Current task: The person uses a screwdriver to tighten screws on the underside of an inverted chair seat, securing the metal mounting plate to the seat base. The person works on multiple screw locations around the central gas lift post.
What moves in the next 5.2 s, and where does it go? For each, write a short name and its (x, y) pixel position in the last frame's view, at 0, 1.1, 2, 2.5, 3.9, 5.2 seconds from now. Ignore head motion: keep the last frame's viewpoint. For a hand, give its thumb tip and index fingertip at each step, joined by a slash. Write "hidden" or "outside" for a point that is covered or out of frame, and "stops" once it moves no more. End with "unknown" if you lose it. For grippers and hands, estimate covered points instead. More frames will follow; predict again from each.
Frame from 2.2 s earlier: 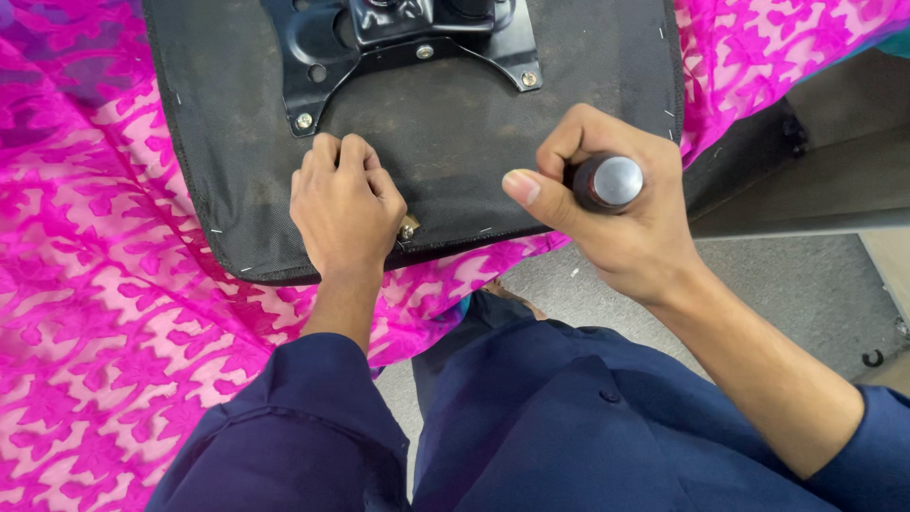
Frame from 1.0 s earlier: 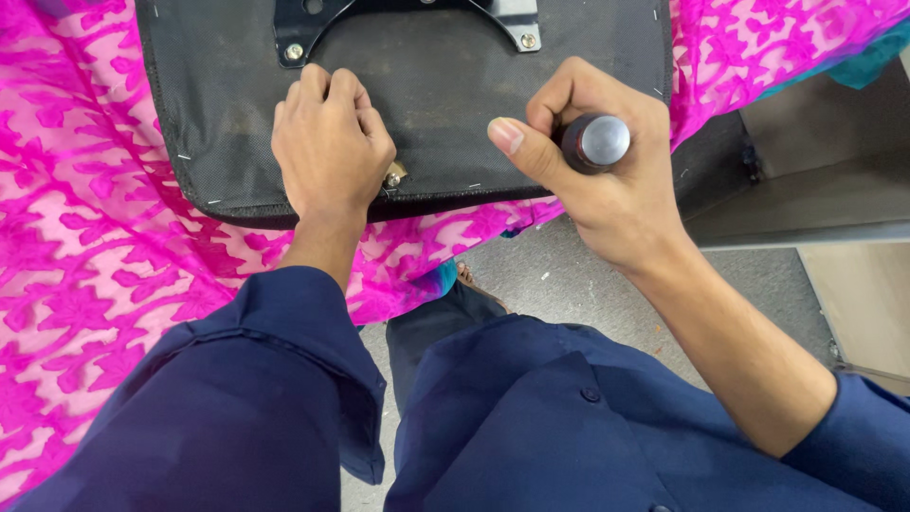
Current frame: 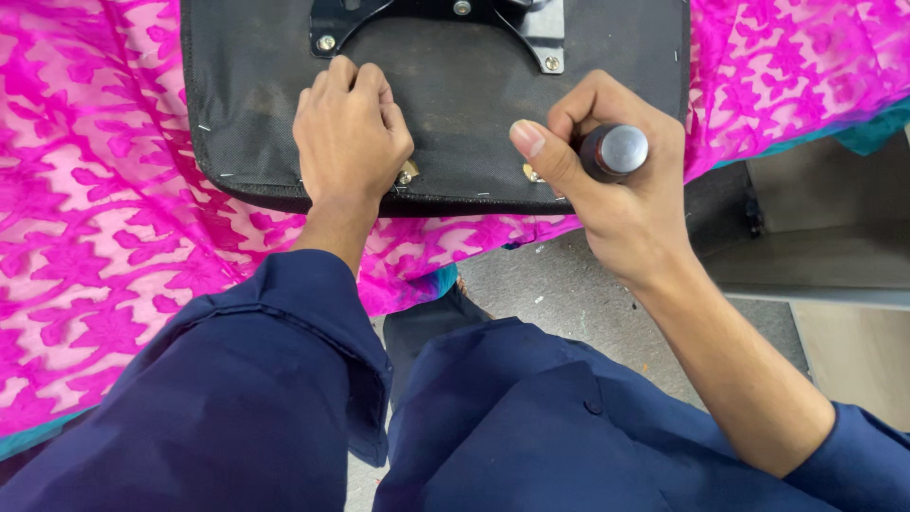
black and red screwdriver with silver cap: (609, 154) (578, 136) (566, 114) (570, 165) (618, 95) (605, 103)
left hand: (383, 103)/(379, 102) (392, 109)/(388, 113) (382, 124)/(381, 131) (380, 128)/(381, 135) (385, 120)/(381, 127) (384, 132)/(384, 137)
right hand: (520, 133)/(556, 150) (505, 119)/(555, 118) (527, 133)/(537, 119) (496, 167)/(559, 152) (587, 94)/(586, 96) (571, 107)/(581, 88)

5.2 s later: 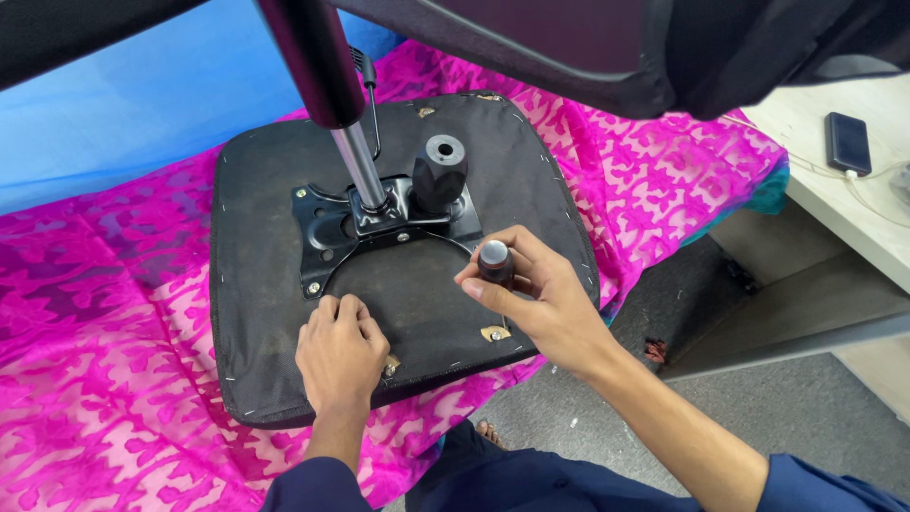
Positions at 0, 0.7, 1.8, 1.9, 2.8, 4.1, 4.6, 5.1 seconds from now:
black and red screwdriver with silver cap: (496, 273) (534, 265) (559, 287) (555, 289) (548, 282) (526, 285) (538, 311) (520, 296)
left hand: (358, 318)/(360, 321) (360, 317)/(360, 322) (384, 316)/(382, 317) (384, 316)/(383, 317) (383, 313)/(380, 311) stops
right hand: (470, 286)/(476, 267) (527, 249)/(551, 237) (554, 276)/(566, 251) (552, 278)/(564, 252) (531, 238)/(541, 237) (543, 238)/(509, 251) (507, 295)/(536, 281) (530, 259)/(505, 267)

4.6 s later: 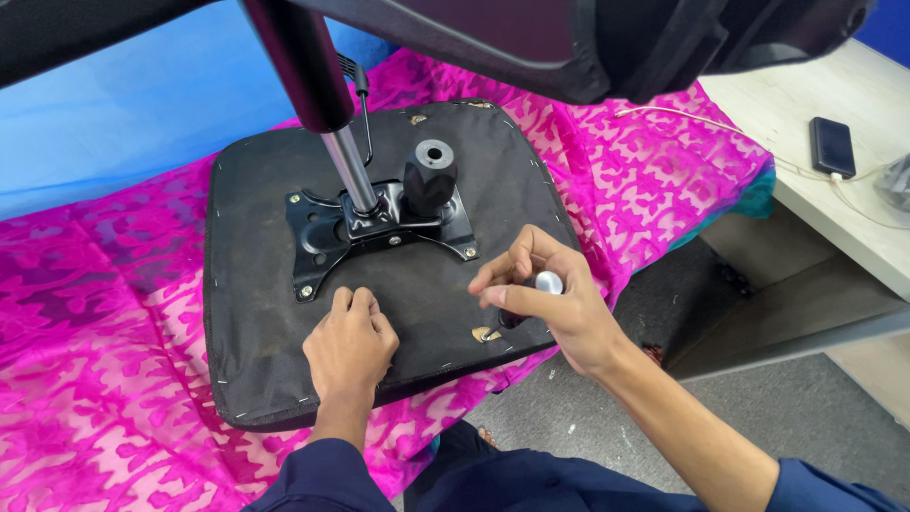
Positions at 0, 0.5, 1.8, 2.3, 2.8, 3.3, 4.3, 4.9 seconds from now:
black and red screwdriver with silver cap: (525, 306) (507, 291) (488, 292) (493, 308) (490, 296) (489, 298) (479, 318) (489, 302)
right hand: (495, 291)/(523, 277) (517, 255)/(493, 264) (485, 263)/(465, 258) (447, 317)/(490, 297) (470, 279)/(469, 276) (449, 307)/(483, 279) (434, 338)/(471, 308) (471, 316)/(466, 280)

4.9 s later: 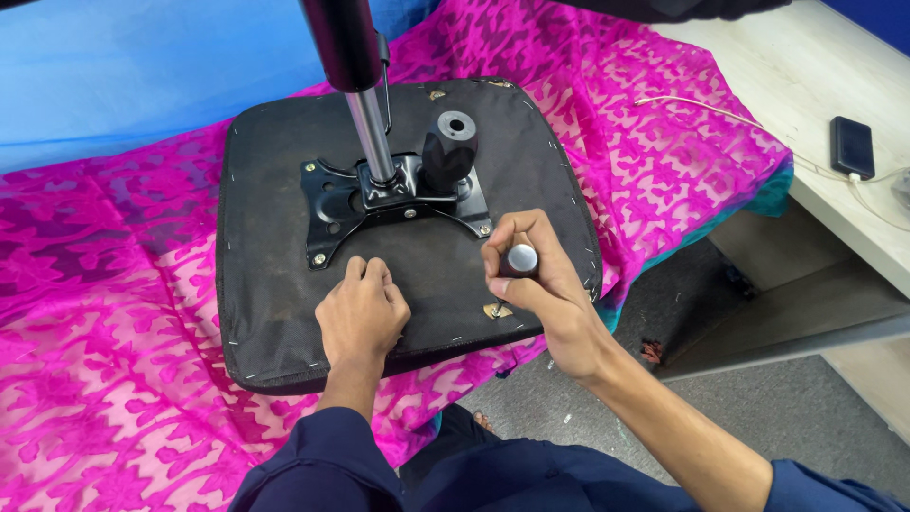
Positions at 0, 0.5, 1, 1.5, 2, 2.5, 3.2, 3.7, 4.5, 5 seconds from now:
black and red screwdriver with silver cap: (516, 270) (511, 280) (534, 266) (518, 264) (526, 268) (516, 271) (531, 270) (548, 249) (527, 250) (509, 247)
left hand: (383, 283)/(381, 283) (383, 284)/(380, 284) (383, 282)/(380, 283) (384, 282)/(380, 283) (382, 281)/(379, 282) (386, 282)/(381, 284) (416, 270)/(418, 265) (621, 255)/(577, 210) (541, 226)/(546, 241) (539, 203)/(535, 241)
right hand: (497, 283)/(494, 247) (469, 290)/(506, 262) (511, 248)/(525, 236) (487, 271)/(507, 236) (495, 266)/(507, 242) (477, 286)/(492, 267) (495, 284)/(495, 272) (514, 267)/(513, 260) (559, 259)/(536, 294) (556, 281)/(546, 301)

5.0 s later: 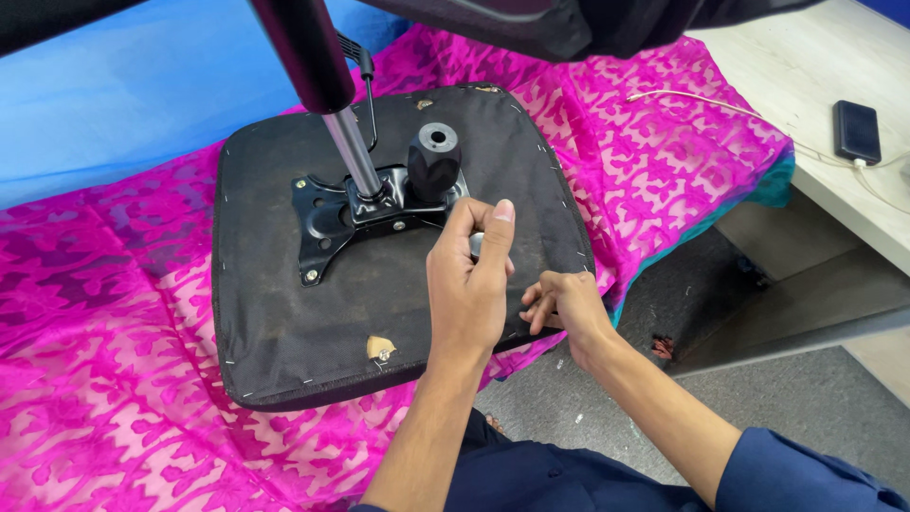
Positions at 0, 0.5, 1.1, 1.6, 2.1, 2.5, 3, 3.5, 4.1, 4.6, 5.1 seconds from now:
black and red screwdriver with silver cap: (478, 255) (484, 262) (464, 262) (461, 268) (468, 274) (467, 266) (476, 274) (475, 258) (461, 259) (491, 250) (495, 263)
left hand: (504, 210)/(504, 247) (528, 223)/(511, 260) (488, 218)/(492, 271) (479, 221)/(494, 255) (492, 231)/(501, 275) (481, 224)/(490, 229) (489, 223)/(506, 236) (500, 222)/(503, 238) (475, 205)/(494, 210) (495, 204)/(529, 231) (526, 214)/(524, 289)
right hand: (545, 285)/(534, 305) (537, 276)/(517, 298) (535, 277)/(519, 264) (541, 285)/(521, 269) (572, 285)/(554, 280) (566, 285)/(557, 253) (585, 278)/(577, 270) (561, 283)/(561, 257) (575, 286)/(577, 244) (580, 286)/(585, 264) (559, 287)/(550, 281)

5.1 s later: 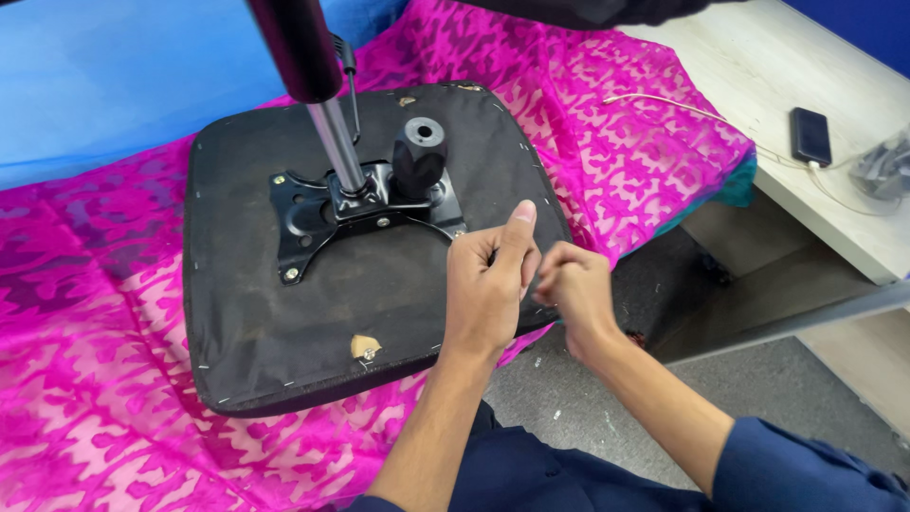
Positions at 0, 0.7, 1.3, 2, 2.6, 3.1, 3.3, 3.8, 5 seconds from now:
black and red screwdriver with silver cap: (496, 259) (561, 286) (487, 272) (467, 263) (474, 257) (483, 257) (490, 253) (458, 238) (509, 232)
left hand: (527, 209)/(525, 284) (573, 226)/(571, 291) (515, 212)/(519, 278) (488, 214)/(499, 276) (497, 211)/(510, 262) (508, 210)/(513, 265) (519, 212)/(519, 262) (477, 191)/(490, 237) (500, 182)/(520, 228)
right hand: (552, 282)/(545, 277) (508, 293)/(513, 280) (518, 257)/(524, 263) (535, 245)/(539, 218) (541, 250)/(551, 220) (596, 255)/(591, 239) (592, 226)/(594, 219) (586, 194)/(591, 187) (490, 262)/(491, 267)

